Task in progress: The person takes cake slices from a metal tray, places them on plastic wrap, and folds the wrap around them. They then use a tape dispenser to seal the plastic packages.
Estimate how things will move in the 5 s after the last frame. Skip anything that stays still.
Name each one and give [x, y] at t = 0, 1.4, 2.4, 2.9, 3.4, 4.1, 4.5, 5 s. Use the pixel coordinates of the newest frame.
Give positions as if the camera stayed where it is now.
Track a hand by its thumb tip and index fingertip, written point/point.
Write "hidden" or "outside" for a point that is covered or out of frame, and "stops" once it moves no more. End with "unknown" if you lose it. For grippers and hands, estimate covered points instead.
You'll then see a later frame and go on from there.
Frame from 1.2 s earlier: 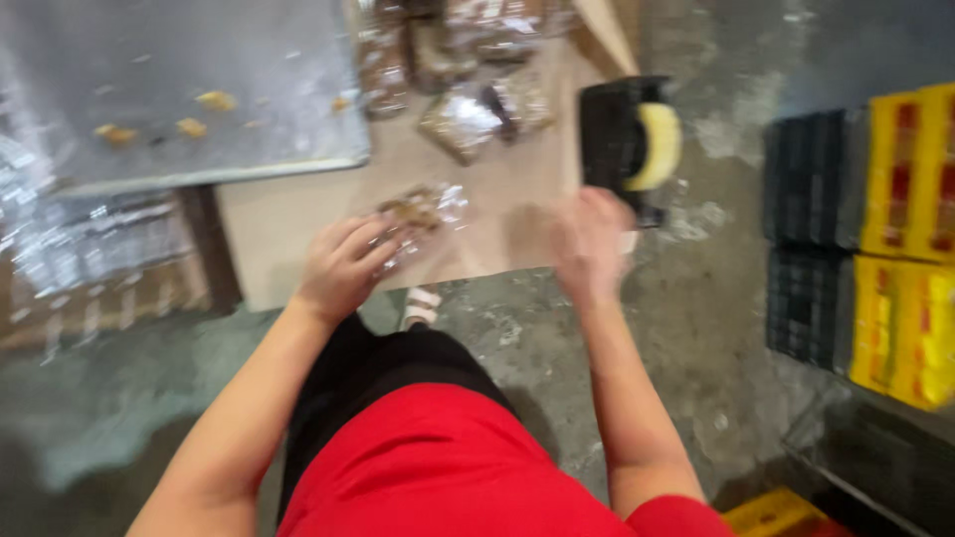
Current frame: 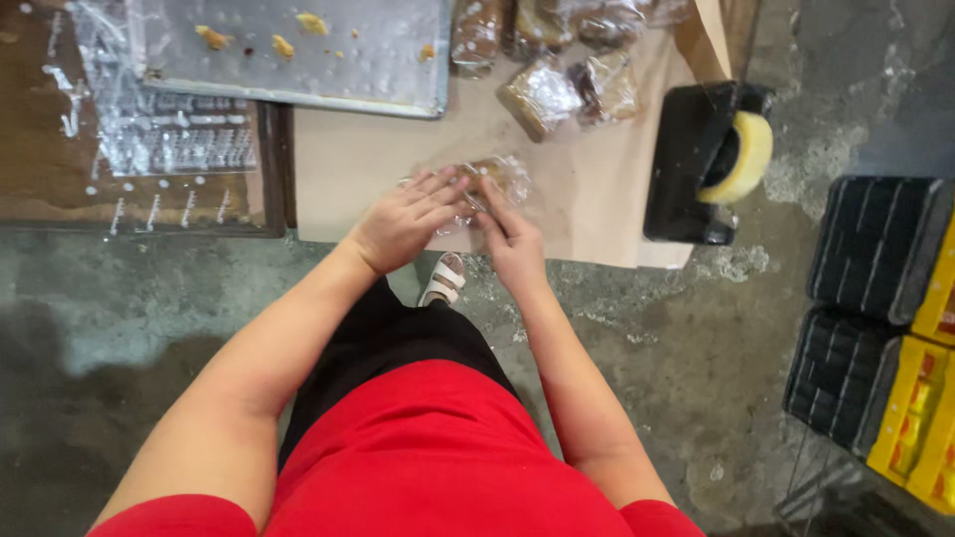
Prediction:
left hand: [441, 219]/[463, 203] [451, 199]/[442, 178] [463, 191]/[468, 156] [461, 189]/[483, 175] [475, 203]/[490, 183] [472, 209]/[486, 191] [468, 208]/[489, 175] [455, 205]/[444, 148]
right hand: [481, 218]/[486, 185] [507, 209]/[518, 195] [482, 198]/[482, 171] [524, 219]/[522, 190] [741, 223]/[728, 223] [555, 243]/[545, 230] [492, 207]/[525, 167] [478, 186]/[498, 147]

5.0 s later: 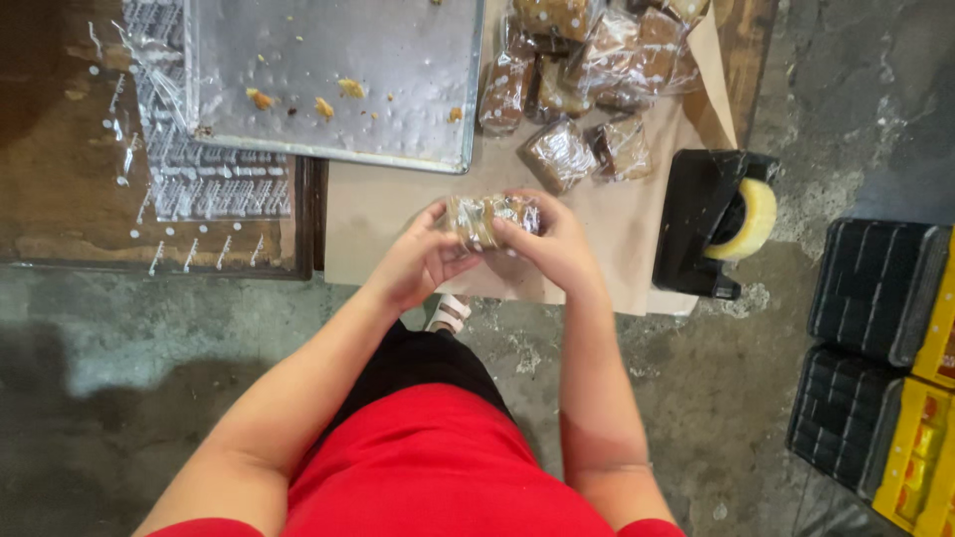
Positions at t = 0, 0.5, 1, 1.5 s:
left hand: [464, 238]/[455, 183] [473, 253]/[466, 226] [474, 244]/[481, 221] [466, 241]/[476, 222]
right hand: [488, 223]/[507, 186] [504, 264]/[515, 232] [489, 242]/[503, 209] [489, 250]/[484, 228]

